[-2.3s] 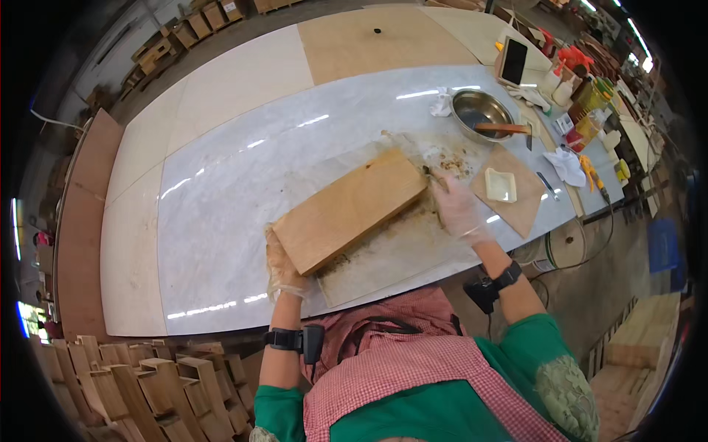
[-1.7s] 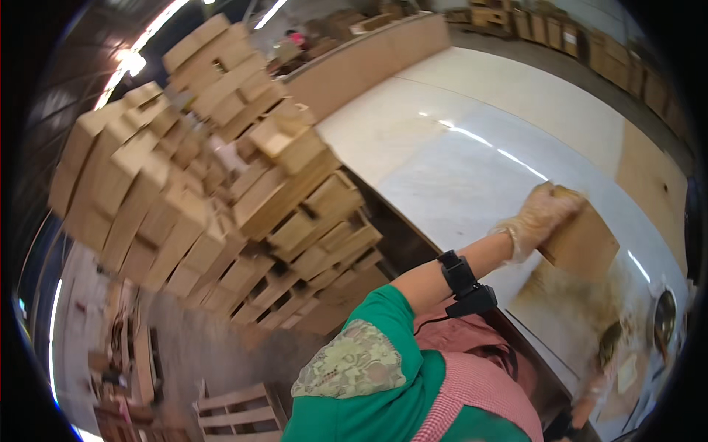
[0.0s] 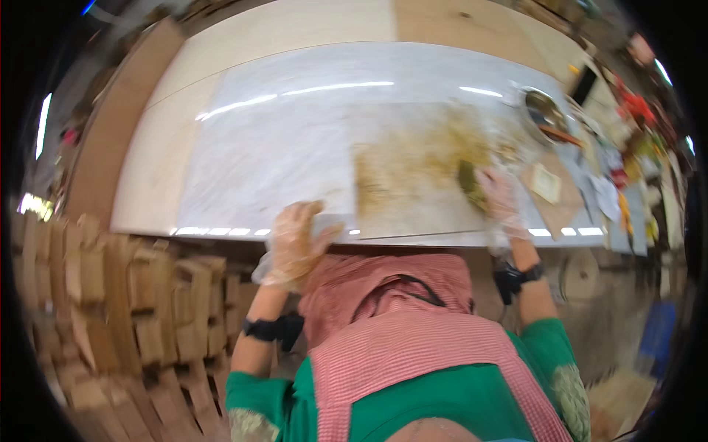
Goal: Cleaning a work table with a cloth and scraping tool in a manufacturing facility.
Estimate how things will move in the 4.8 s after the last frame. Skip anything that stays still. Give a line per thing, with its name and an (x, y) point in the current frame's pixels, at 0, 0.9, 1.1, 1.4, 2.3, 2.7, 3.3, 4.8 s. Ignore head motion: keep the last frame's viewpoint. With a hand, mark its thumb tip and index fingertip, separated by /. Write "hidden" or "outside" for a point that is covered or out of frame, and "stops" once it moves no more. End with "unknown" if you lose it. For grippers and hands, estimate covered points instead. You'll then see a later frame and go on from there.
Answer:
green-stained scrubbing rag: (470, 183) (404, 176) (463, 168) (379, 211) (381, 213) (385, 213) (484, 147) (538, 174)
left hand: (335, 225)/(319, 207) (312, 209)/(307, 202) (309, 211)/(305, 204) (312, 205)/(306, 199) (311, 204)/(304, 201) (306, 202)/(300, 201) (302, 201)/(299, 199) (302, 201)/(296, 205)
right hand: (483, 185)/(482, 172) (428, 179)/(422, 171) (463, 179)/(457, 177) (408, 202)/(409, 202) (401, 209)/(384, 196) (401, 215)/(392, 202) (492, 158)/(490, 144) (540, 187)/(543, 177)

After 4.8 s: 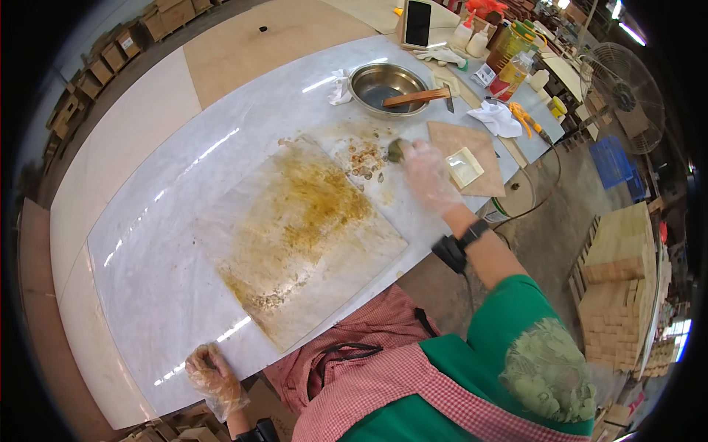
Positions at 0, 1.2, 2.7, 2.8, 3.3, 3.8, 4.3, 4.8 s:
green-stained scrubbing rag: (397, 150) (366, 172) (346, 163) (374, 170) (370, 161) (373, 149) (362, 147) (393, 158)
right hand: (407, 162)/(404, 150) (389, 182)/(370, 167) (362, 172)/(349, 160) (388, 172)/(373, 162) (386, 169)/(367, 158) (385, 156)/(383, 144) (366, 149)/(358, 129) (401, 169)/(397, 151)

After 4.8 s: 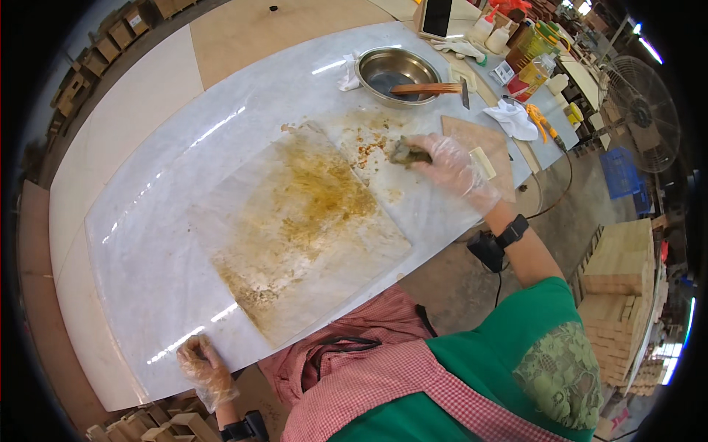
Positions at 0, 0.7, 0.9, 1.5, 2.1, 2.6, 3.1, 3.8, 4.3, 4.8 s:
green-stained scrubbing rag: (407, 154) (365, 137) (382, 164) (374, 127) (388, 175) (476, 296) hidden hidden hidden hidden
left hand: (203, 341)/(201, 345) (203, 340)/(201, 344) (202, 343)/(200, 347) (203, 340)/(201, 342) (203, 341)/(201, 345) (226, 297)/(220, 293) (280, 273)/(270, 267) (310, 210)/(317, 213) (263, 224)/(269, 229) (293, 241)/(293, 239)
right hand: (414, 165)/(412, 147) (397, 156)/(378, 142) (400, 167)/(382, 154) (401, 137)/(383, 127) (407, 180)/(391, 167) (476, 296)/(470, 295) (519, 226)/(502, 224) (387, 175)/(322, 188) (331, 227)/(303, 232) (343, 227)/(301, 234)

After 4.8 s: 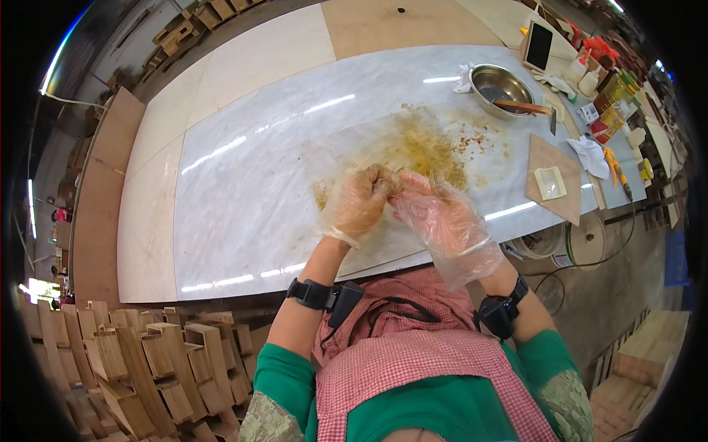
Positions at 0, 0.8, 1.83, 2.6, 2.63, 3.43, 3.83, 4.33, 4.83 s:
left hand: (394, 182)/(393, 183) (398, 203)/(395, 203) (395, 208)/(392, 210) (399, 217)/(396, 212) (402, 217)/(400, 213) (405, 211)/(403, 213) (388, 197)/(389, 201) (387, 195)/(390, 206) (346, 171)/(355, 185)
right hand: (441, 173)/(403, 178) (430, 209)/(414, 197) (422, 236)/(408, 223) (413, 229)/(399, 230) (414, 229)/(399, 230) (417, 232)/(395, 219) (402, 234)/(386, 230) (419, 241)/(411, 227) (422, 239)/(422, 185)

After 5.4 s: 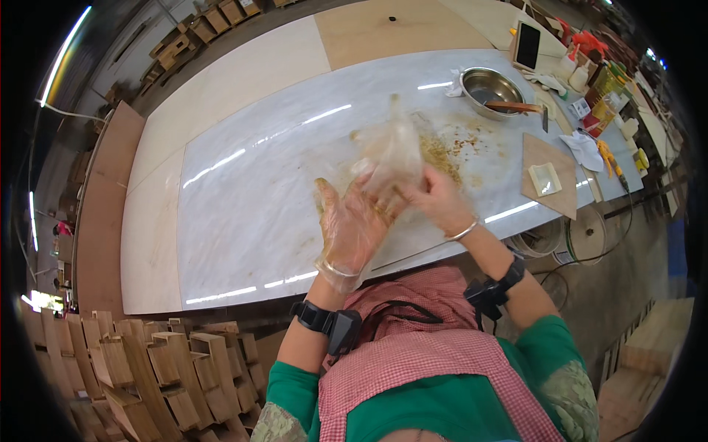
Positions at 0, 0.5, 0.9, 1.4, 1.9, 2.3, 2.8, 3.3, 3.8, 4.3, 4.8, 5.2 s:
clear plastic gloves: (393, 155) (400, 154) (397, 167) (449, 181) (470, 186) (470, 192) (473, 206) (516, 228) (526, 232) (565, 241) (547, 240) (539, 252)
left hand: (319, 178)/(377, 167) (319, 186)/(371, 171) (341, 186)/(390, 176) (359, 201)/(409, 198) (419, 206)/(458, 211) (435, 211)/(470, 218) (444, 214)/(478, 222) (485, 232)/(515, 257) (525, 238)/(535, 255) (530, 249)/(535, 264) (520, 260)/(517, 264) (485, 287)/(490, 274)
right hand: (403, 176)/(402, 171) (410, 176)/(408, 179) (411, 190)/(408, 190) (452, 195)/(453, 195) (476, 208)/(479, 198) (479, 216)/(476, 207) (486, 227)/(482, 223) (522, 254)/(519, 244) (533, 255)/(528, 247) (562, 250)/(557, 245) (543, 253)/(540, 246) (545, 259)/(544, 253)

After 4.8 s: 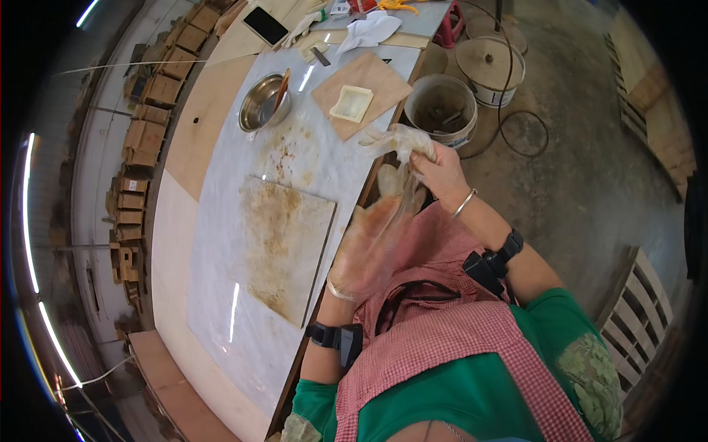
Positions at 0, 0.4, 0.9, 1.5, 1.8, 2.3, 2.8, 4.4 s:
clear plastic gloves: (400, 144) (409, 157) (471, 151) hidden hidden hidden hidden hidden
left hand: (363, 207)/(391, 196) (379, 244)/(385, 224) (348, 241)/(339, 225) (347, 257)/(339, 240) (345, 246)/(340, 234) (347, 245)/(340, 226) (350, 241)/(340, 221) (376, 73)/(372, 53)
right hand: (407, 157)/(402, 153) (419, 157)/(416, 152) (495, 123)/(496, 127) (455, 113)/(456, 106) (460, 115)/(460, 110) (453, 51)/(454, 47) (390, 23)/(394, 23) (381, 16)/(390, 16)

